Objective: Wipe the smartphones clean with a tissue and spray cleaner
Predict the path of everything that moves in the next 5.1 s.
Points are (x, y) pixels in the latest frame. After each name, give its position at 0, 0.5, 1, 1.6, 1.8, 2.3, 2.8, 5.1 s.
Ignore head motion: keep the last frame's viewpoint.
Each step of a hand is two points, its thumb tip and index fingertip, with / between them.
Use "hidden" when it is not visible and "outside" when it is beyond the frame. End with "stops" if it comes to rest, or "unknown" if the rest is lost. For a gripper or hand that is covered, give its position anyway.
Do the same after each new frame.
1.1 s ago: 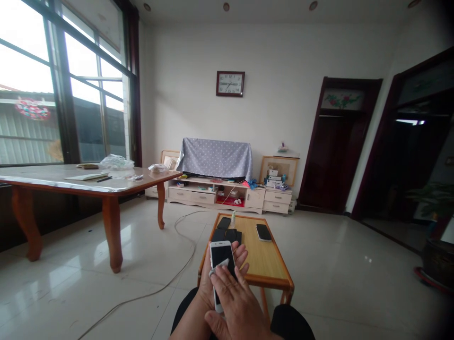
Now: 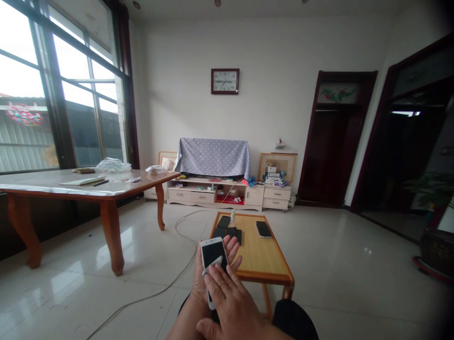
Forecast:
white smartphone: hidden hidden (218, 271) (217, 264) (215, 259) (209, 257) (213, 255) hidden
small white tissue: (213, 266) (221, 253) (228, 242) (228, 249) (215, 274) (223, 265) (225, 267) (220, 241)

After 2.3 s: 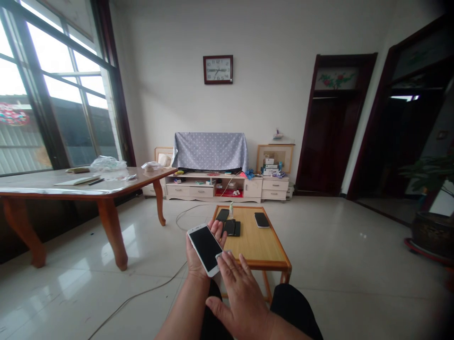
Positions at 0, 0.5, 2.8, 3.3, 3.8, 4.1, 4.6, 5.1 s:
white smartphone: (206, 249) (210, 247) hidden hidden (214, 253) (215, 255) (219, 259) (218, 254)
small white tissue: (219, 257) (220, 259) (215, 234) (220, 229) (224, 238) (225, 238) (226, 230) (218, 242)
right hand: (207, 308)/(214, 263) (202, 314)/(210, 264) (198, 273)/(210, 237) (201, 261)/(213, 232) (206, 269)/(215, 238) (207, 270)/(216, 238) (210, 271)/(216, 238) (203, 287)/(209, 249)

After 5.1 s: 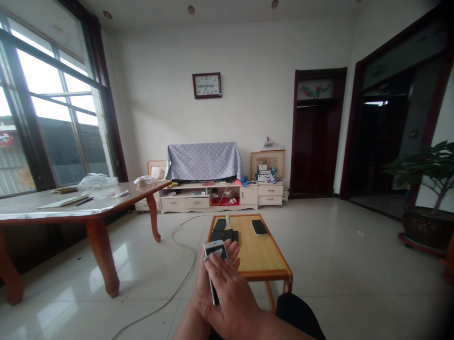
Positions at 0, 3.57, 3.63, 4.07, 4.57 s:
white smartphone: (216, 268) (214, 280) (213, 271) (219, 284) hidden
right hand: (201, 306)/(206, 264) (205, 294)/(203, 260) (203, 313)/(200, 273) (208, 289)/(205, 258) (207, 299)/(207, 264)

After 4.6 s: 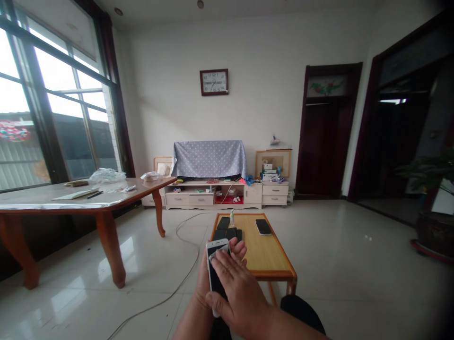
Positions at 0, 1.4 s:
small white tissue: (219, 253) (232, 267)
right hand: (211, 297)/(212, 262) (240, 274)/(230, 268)

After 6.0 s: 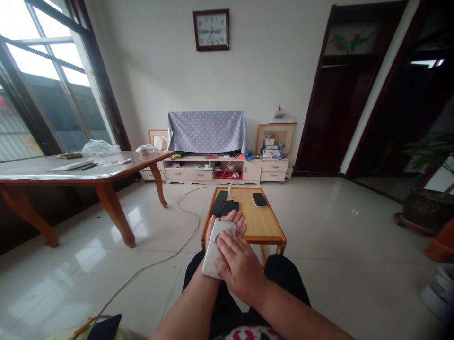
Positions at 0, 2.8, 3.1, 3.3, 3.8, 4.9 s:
white smartphone: hidden hidden hidden (229, 245) (219, 248) (216, 247)
small white tissue: (221, 236) (233, 237) (232, 236) (216, 252) (212, 247) (213, 254)
right hand: (218, 266)/(215, 245) (228, 262)/(226, 243) (227, 261)/(225, 244) (219, 271)/(217, 252) (217, 269)/(212, 251) (219, 278)/(211, 260)

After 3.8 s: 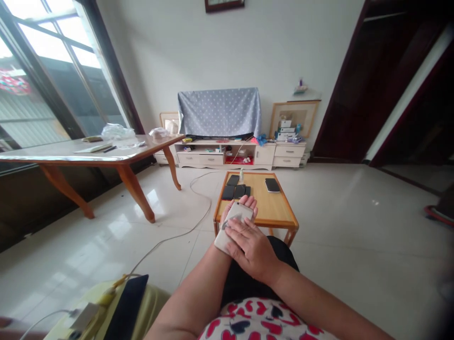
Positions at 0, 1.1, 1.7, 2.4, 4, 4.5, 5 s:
small white tissue: (227, 225) (228, 232) (222, 225) (222, 250) (217, 228) (232, 204) (235, 206)
left hand: (234, 202)/(245, 196) (232, 198)/(241, 195) (233, 198)/(242, 195) (226, 200)/(232, 198) unknown
right hand: (231, 245)/(226, 229) (234, 253)/(226, 237) (230, 238)/(220, 227) (227, 252)/(215, 245) (225, 228)/(215, 227) (235, 211)/(226, 208) (242, 207)/(234, 203)

